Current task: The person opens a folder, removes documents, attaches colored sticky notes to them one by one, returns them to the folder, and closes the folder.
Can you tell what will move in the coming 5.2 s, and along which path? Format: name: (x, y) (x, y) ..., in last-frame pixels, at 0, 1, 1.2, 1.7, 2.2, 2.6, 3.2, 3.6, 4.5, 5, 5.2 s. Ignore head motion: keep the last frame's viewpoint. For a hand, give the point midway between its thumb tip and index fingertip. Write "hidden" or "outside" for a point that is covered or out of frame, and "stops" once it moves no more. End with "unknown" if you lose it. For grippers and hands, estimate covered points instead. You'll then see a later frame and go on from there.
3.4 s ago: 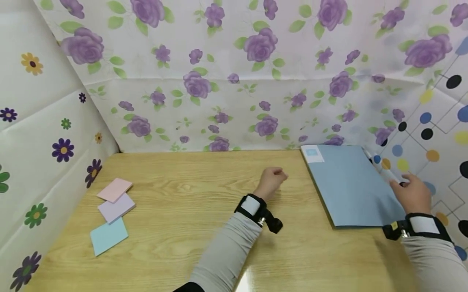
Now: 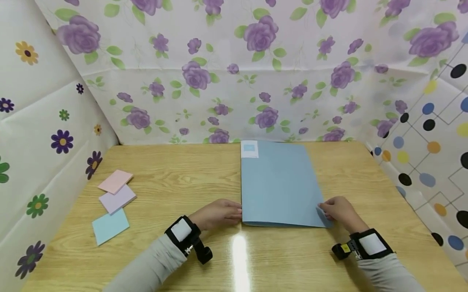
light blue folder: (279, 182) (265, 181) (264, 181) (266, 180) (267, 177) (264, 174) (259, 172) (254, 178) (248, 186) (243, 186) (242, 185)
left hand: (238, 207) (223, 209) (223, 210) (222, 210) (221, 210) (220, 206) (225, 182) (254, 163) (255, 161) (242, 153) (234, 153)
right hand: (316, 207) (305, 202) (305, 202) (306, 196) (304, 182) (301, 169) (285, 154) (275, 151) (269, 153) (293, 172) (293, 186)

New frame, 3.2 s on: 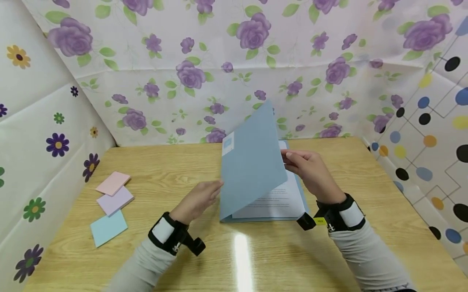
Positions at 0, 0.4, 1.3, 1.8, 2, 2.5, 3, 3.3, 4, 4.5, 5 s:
light blue folder: (252, 170) (246, 176) (238, 184) (232, 185) (231, 184) (227, 179) (224, 178) stops
left hand: (221, 181) (249, 162) (250, 159) (237, 152) (228, 152) (210, 153) (188, 150) (169, 149) (141, 168) (140, 183) (156, 190)
right hand: (280, 152) (269, 149) (264, 151) (290, 169) (290, 183) (288, 199) stops

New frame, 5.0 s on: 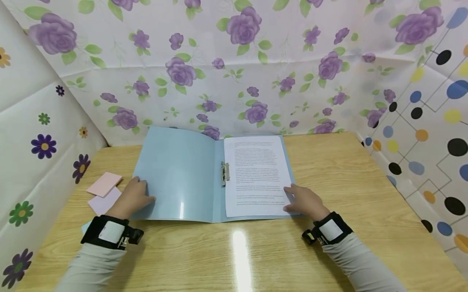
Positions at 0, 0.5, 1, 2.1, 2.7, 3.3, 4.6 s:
left hand: (149, 190) (173, 187) (191, 175) (223, 172) (224, 174) (225, 174) (222, 167)

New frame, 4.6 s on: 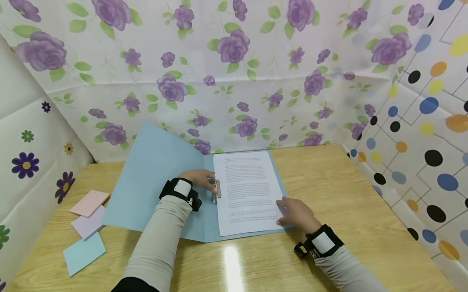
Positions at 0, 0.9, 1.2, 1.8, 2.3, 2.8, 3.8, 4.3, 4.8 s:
stack of printed white documents: (247, 192) (247, 192) (247, 192) (247, 192) (247, 192) (247, 192) (247, 191) (250, 191) (258, 193)
left hand: (214, 180) (211, 172) (211, 167) (214, 176) (212, 177) (211, 185) (215, 207) (219, 205) (227, 205)
right hand: (275, 211) (274, 212) (274, 211) (274, 212) (274, 212) (274, 212) (276, 210) (277, 210) (289, 200)

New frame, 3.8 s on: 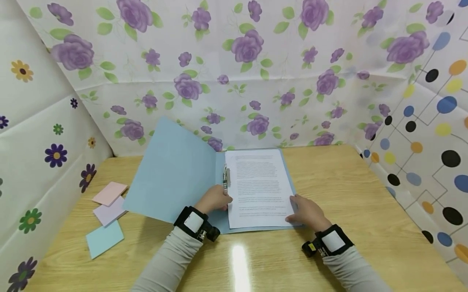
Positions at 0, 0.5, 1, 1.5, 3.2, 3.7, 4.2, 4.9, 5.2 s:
light blue folder: (214, 182) (214, 182) (214, 182) (221, 182) hidden hidden (258, 188) stops
stack of printed white documents: (258, 187) (261, 187) (268, 190) (276, 194) (309, 208) (319, 214) (332, 221) (354, 235) (357, 235)
left hand: (226, 202) (230, 200) (238, 200) (242, 202) unknown
right hand: (285, 207) (287, 208) (299, 198) (307, 200) (338, 219) (351, 229) (366, 242) (390, 265) (390, 264)

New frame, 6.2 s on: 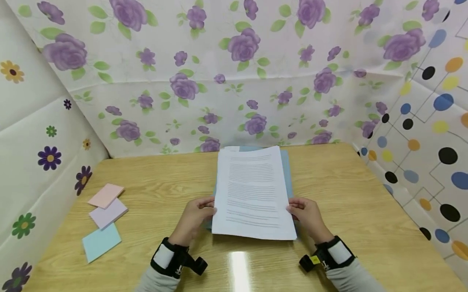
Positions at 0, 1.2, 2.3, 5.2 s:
light blue folder: (286, 178) (279, 193) (296, 192) (325, 195)
stack of printed white documents: (252, 191) (238, 195) (254, 195) (236, 196)
left hand: (215, 202) (201, 212) (217, 213) (176, 202)
right hand: (285, 203) (293, 197) (307, 198) unknown

